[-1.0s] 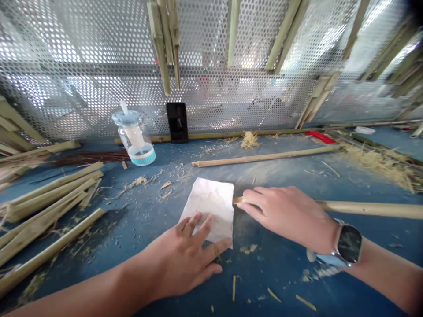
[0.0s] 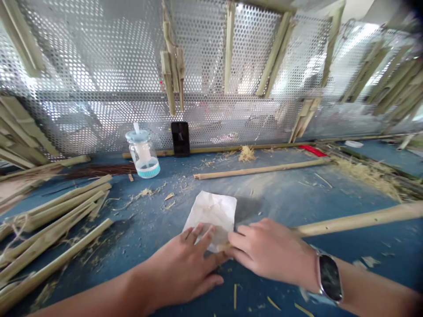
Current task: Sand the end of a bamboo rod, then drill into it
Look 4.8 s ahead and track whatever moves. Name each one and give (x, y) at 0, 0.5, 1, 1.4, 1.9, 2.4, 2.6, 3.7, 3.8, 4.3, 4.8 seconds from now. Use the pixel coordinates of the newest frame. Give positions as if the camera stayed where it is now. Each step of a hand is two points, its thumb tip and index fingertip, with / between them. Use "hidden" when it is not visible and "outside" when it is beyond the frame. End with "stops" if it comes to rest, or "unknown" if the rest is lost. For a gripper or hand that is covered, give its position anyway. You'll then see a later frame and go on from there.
long pale bamboo rod with holes: (327, 226) (331, 206) (325, 214) (321, 211) (319, 220) (317, 237) (317, 234) (314, 237) (312, 221) (320, 211) (317, 212)
left hand: (223, 281)/(233, 247) (226, 282)/(236, 256) (224, 283)/(236, 255) (225, 281)/(234, 254) (227, 288)/(235, 253) (227, 293)/(236, 253) (228, 294)/(236, 255) (225, 287)/(236, 254) (226, 286)/(235, 254) (224, 287)/(235, 255) (224, 289)/(236, 258)
right hand: (231, 240)/(239, 239) (239, 218)/(247, 220) (236, 232)/(244, 234) (235, 229)/(244, 232) (231, 239)/(238, 239) (233, 243)/(240, 244) (236, 243)/(238, 241) (234, 240)/(240, 239) (237, 228)/(241, 230) (235, 225)/(242, 227) (233, 230)/(241, 229)

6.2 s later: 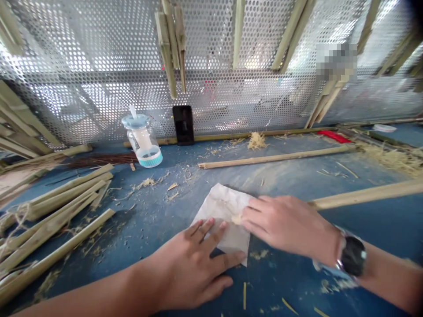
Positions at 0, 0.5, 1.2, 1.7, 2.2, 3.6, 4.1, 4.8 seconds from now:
long pale bamboo rod with holes: (334, 201) (333, 215) (338, 199) (330, 195) (320, 199) (325, 203) (325, 206) (328, 207)
white sandpaper sheet: (223, 217) (224, 217) (226, 218) (231, 225) (232, 232) stops
left hand: (230, 283)/(243, 254) (231, 283)/(246, 255) (230, 277)/(242, 252) (216, 222)/(218, 222) (230, 225)/(228, 241) (218, 222)/(226, 217) (223, 233)/(230, 218) (216, 222)/(219, 223)
right hand: (245, 220)/(251, 222) (248, 236)/(248, 238) (244, 205)/(252, 208) (249, 211)/(246, 209) (243, 220)/(246, 215) (245, 208)/(254, 208) stops

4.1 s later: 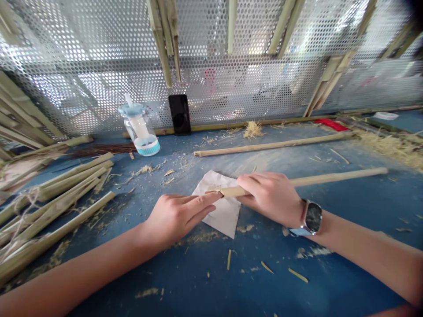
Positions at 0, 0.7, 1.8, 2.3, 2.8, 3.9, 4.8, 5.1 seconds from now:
long pale bamboo rod with holes: (301, 181) (303, 182) (316, 191) (314, 195) (309, 201) (309, 201) (268, 168) (329, 111)
left hand: (211, 208)/(218, 195) (204, 198)/(208, 200) (213, 222)/(198, 235) (209, 228)/(209, 232) (209, 231)/(201, 239) (207, 233)/(200, 235) (192, 185)/(187, 211) (210, 212)/(201, 229)
right hand: (232, 190)/(242, 190) (236, 190)/(241, 188) (224, 231)/(241, 215) (225, 230)/(237, 216) (225, 237)/(241, 225) (225, 241)/(239, 226) (229, 217)/(233, 219) (266, 155)/(249, 166)

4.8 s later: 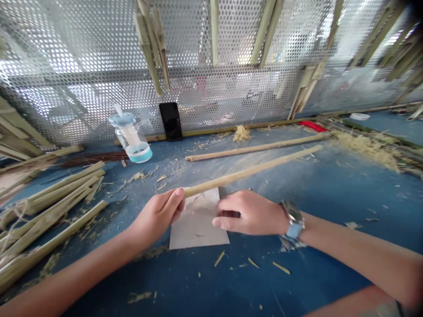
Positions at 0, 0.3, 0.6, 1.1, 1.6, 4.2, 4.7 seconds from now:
long pale bamboo rod with holes: (251, 171) (294, 122) (269, 86) (213, 107) (188, 105) (200, 80) (201, 73)
white sandpaper sheet: (199, 219) (199, 219) (201, 211) (198, 208) (202, 207) (198, 206) (198, 206)
left hand: (183, 190)/(179, 216) (200, 215)/(192, 232) (198, 226)/(201, 225) (197, 242)/(213, 226) (198, 252)/(214, 231) unknown
right hand: (217, 218)/(222, 220) (245, 161)/(231, 171) (232, 123)/(244, 150) (194, 161)/(208, 177) (186, 174)/(210, 185) (189, 158)/(202, 175) (189, 159)/(205, 175)

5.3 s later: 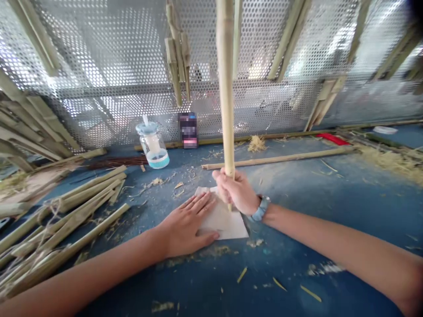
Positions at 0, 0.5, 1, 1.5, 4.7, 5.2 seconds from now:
long pale bamboo rod with holes: (227, 104) (225, 105) (136, 99) (220, 99) (241, 104) (214, 100)
white sandpaper sheet: (221, 216) (220, 220) (220, 210) (223, 218) (228, 210) (228, 210)
left hand: (219, 236)/(218, 200) (217, 242)/(220, 202) (216, 244)/(222, 206) (217, 245)/(221, 206) (191, 135)/(188, 132) (190, 140)/(187, 136)
right hand: (214, 177)/(225, 191) (207, 183)/(222, 201) (199, 195)/(216, 211) (208, 172)/(220, 192) (217, 164)/(227, 184) (214, 165)/(223, 182)

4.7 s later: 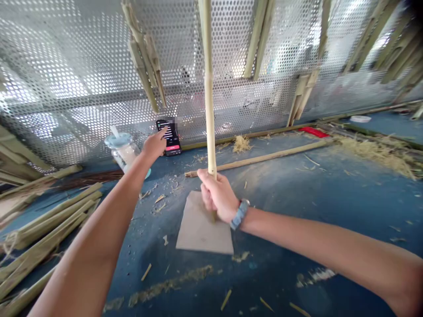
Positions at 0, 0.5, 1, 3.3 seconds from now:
long pale bamboo rod with holes: (209, 107) (179, 106) (185, 107) (127, 117)
white sandpaper sheet: (204, 225) (204, 225) (204, 225) (213, 243)
left hand: (171, 142)/(168, 138) (170, 147)/(168, 142) (174, 152)/(172, 146) (209, 235)/(197, 206)
right hand: (190, 175)/(205, 195) (187, 177)/(201, 193) (188, 176)/(202, 194) (169, 203)/(188, 219)

